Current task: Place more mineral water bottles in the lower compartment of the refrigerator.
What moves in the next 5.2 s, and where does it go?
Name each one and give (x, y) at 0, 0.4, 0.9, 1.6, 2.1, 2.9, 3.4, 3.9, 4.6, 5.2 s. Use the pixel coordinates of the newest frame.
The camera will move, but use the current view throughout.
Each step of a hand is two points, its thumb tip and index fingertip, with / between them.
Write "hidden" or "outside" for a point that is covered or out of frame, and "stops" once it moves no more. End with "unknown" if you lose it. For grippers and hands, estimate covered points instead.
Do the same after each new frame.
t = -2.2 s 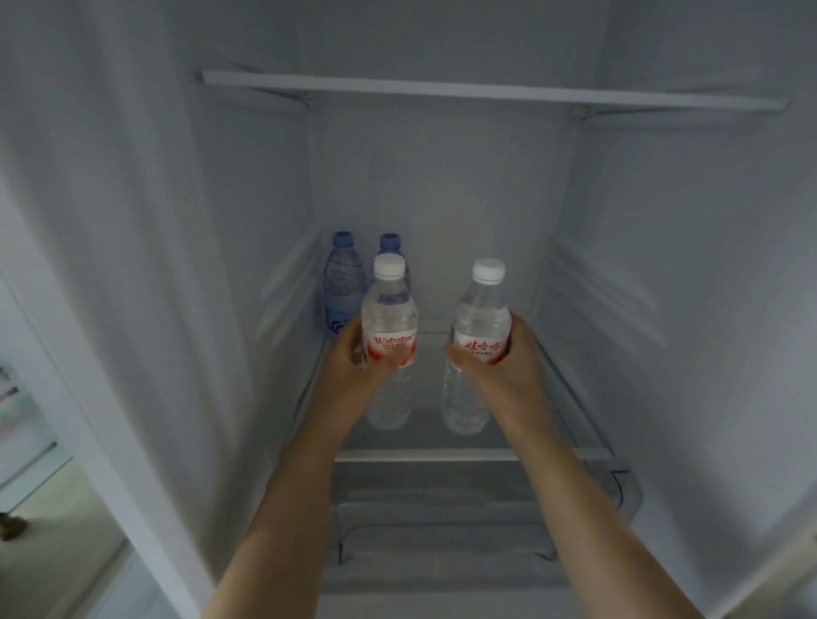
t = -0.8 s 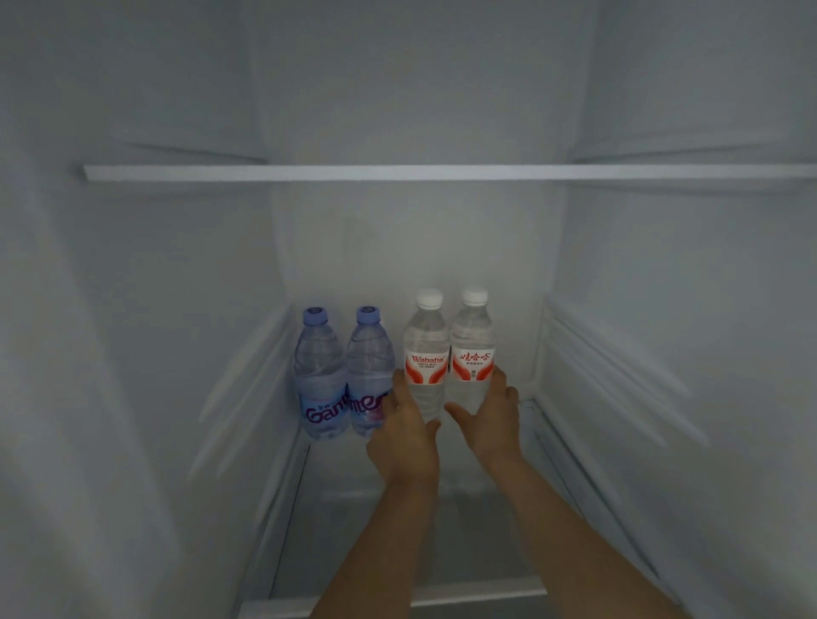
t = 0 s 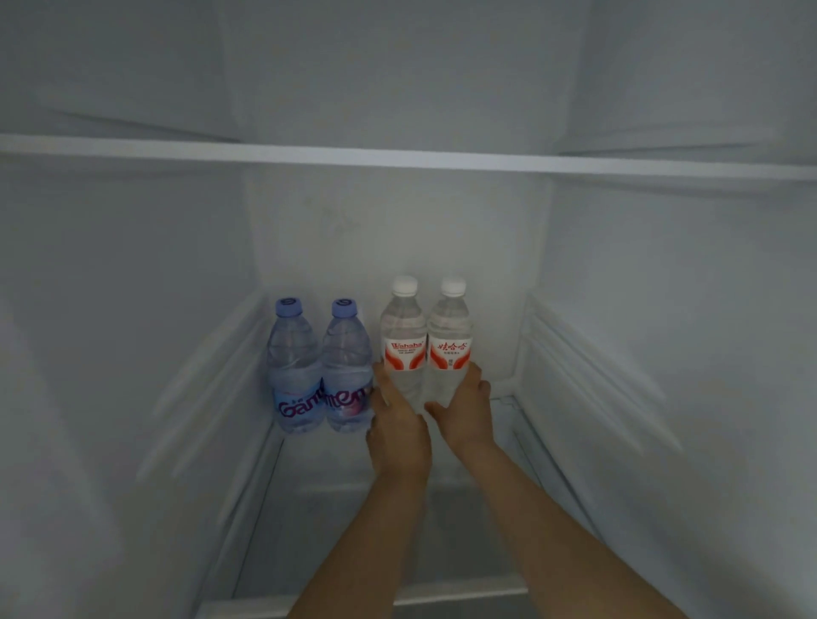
left hand: (412, 416)/(376, 367) (397, 460)/(385, 415) outside unknown
right hand: (425, 404)/(463, 364) (439, 439)/(463, 410) outside unknown

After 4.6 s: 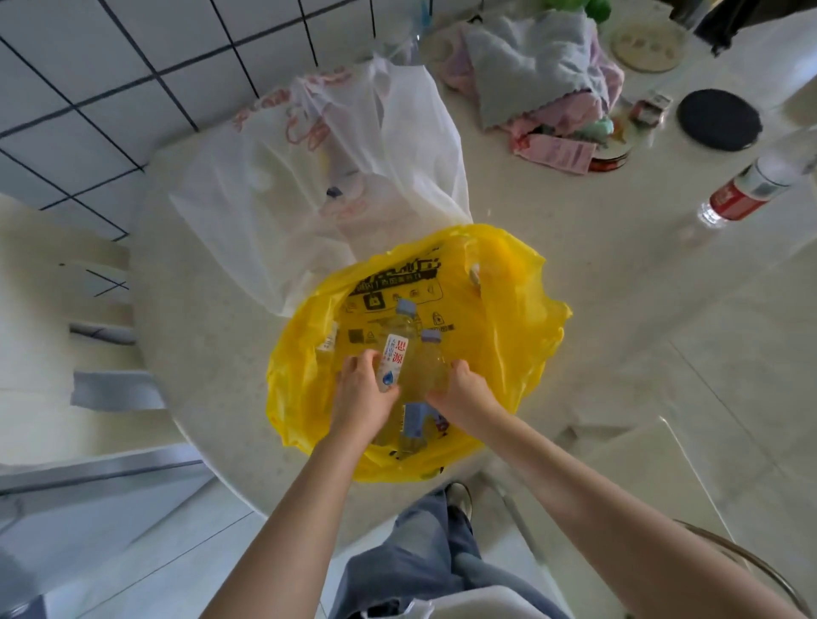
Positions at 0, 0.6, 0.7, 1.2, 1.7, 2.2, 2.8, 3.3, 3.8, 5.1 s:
blue-capped water bottle with narrow white label: (393, 357) (383, 361) (386, 363) (387, 359) (375, 343) (366, 412) outside outside outside outside
blue Ganten water bottle: (421, 387) (426, 377) (430, 371) (428, 369) (431, 349) (457, 383) (478, 611) outside outside outside
left hand: (398, 382)/(375, 352) (382, 377)/(361, 352) (386, 380)/(363, 356) (400, 376)/(365, 359) (401, 348)/(359, 336) (408, 423)/(351, 419) outside outside outside outside
right hand: (433, 392)/(449, 375) (404, 357)/(448, 351) (413, 346)/(455, 343) (395, 370)/(438, 367) (401, 359)/(436, 338) (435, 433)/(456, 361) outside/(471, 599) outside outside outside

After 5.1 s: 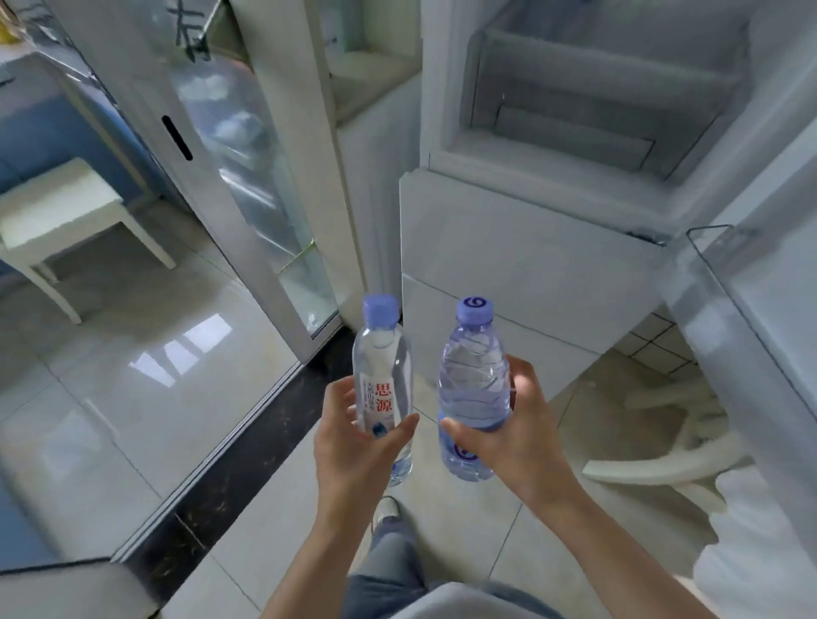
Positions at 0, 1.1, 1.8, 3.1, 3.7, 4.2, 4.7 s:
blue-capped water bottle with narrow white label: (382, 389) outside outside outside stops
blue Ganten water bottle: (474, 389) (602, 1) outside outside outside stops
left hand: (419, 420)/(375, 388) (535, 73)/(513, 36) outside outside outside (553, 5)/outside (549, 25)/(556, 10)
right hand: (450, 414)/(471, 372) (560, 67)/(612, 41) outside outside outside outside (565, 60)/(578, 38)

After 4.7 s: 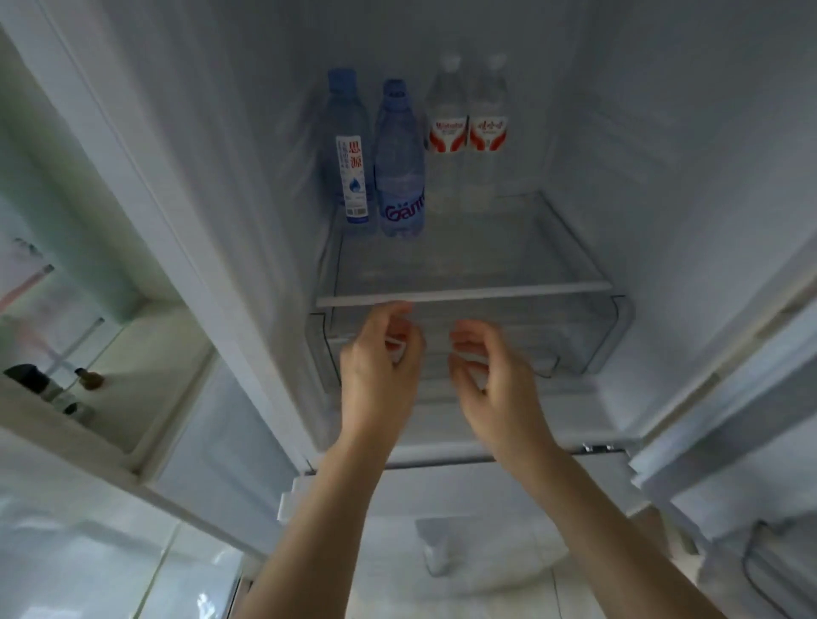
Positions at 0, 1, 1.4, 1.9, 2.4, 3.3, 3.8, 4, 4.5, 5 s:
left hand: (412, 327)/(413, 308) outside unknown
right hand: (452, 359)/(454, 330) outside unknown

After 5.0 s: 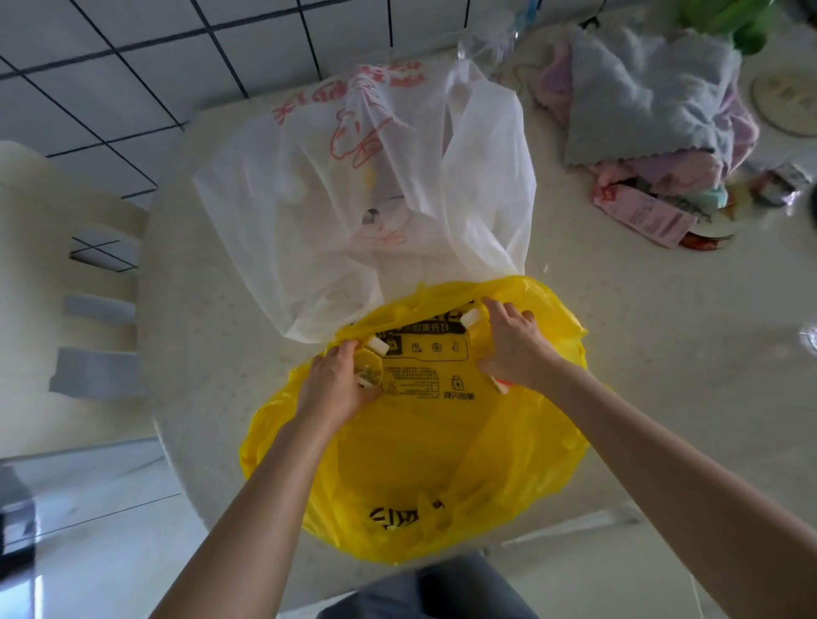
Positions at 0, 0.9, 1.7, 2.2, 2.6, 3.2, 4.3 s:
white-capped water bottle with black-lettered white label: (366, 366) (373, 394) (368, 399) (295, 434) (245, 552) outside outside
white-capped water bottle with red Wahaha label: (488, 345) (484, 361) (466, 387) (423, 447) (377, 593) outside outside
yellow plastic bag: (417, 419) (424, 426) (434, 435) (434, 435) (434, 435) (434, 435) hidden
left hand: (381, 392)/(357, 343) (378, 430)/(349, 397) (389, 436)/(347, 395) (343, 450)/(293, 403) (302, 569)/(240, 517) outside outside
right hand: (479, 364)/(484, 298) (475, 382)/(499, 342) (456, 421)/(469, 359) (391, 479)/(441, 388) outside/(389, 522) outside outside

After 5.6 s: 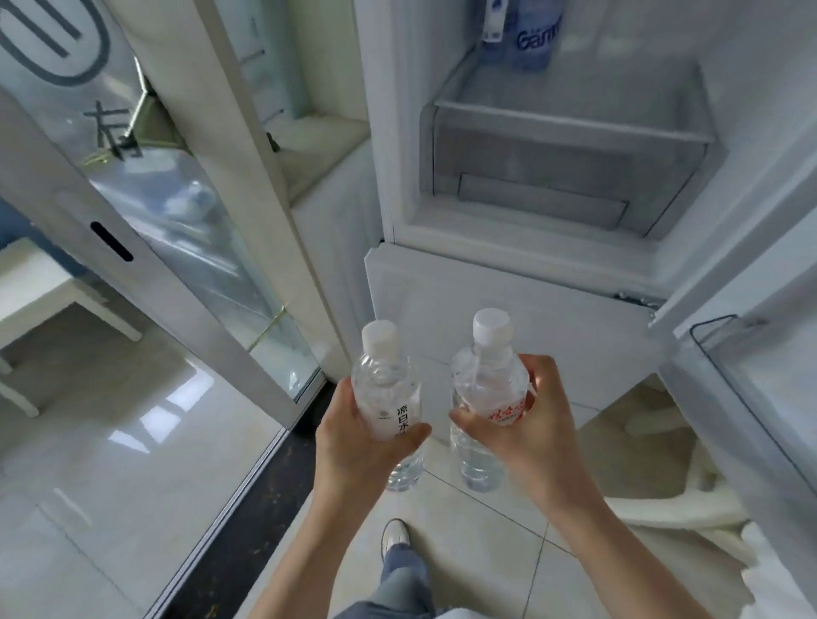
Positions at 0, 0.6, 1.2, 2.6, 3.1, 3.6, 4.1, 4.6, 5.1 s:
white-capped water bottle with black-lettered white label: (389, 406) (462, 171) (547, 5) (577, 3) outside outside outside outside hidden
white-capped water bottle with red Wahaha label: (486, 401) (540, 142) outside outside outside outside stops
left hand: (430, 436)/(387, 390) (489, 223)/(466, 169) (572, 44)/(549, 1) (573, 72)/(552, 15) (590, 52)/(569, 7) (597, 41)/outside (581, 43)/(577, 7) (572, 93)/(585, 69) (555, 292)/(575, 284)
right hand: (449, 415)/(502, 364) (502, 189)/(561, 153) (598, 8)/outside (599, 56)/(660, 0) (605, 52)/(659, 7) (610, 41)/outside (625, 43)/(665, 21) (602, 113)/(626, 91) (585, 327)/(610, 316)

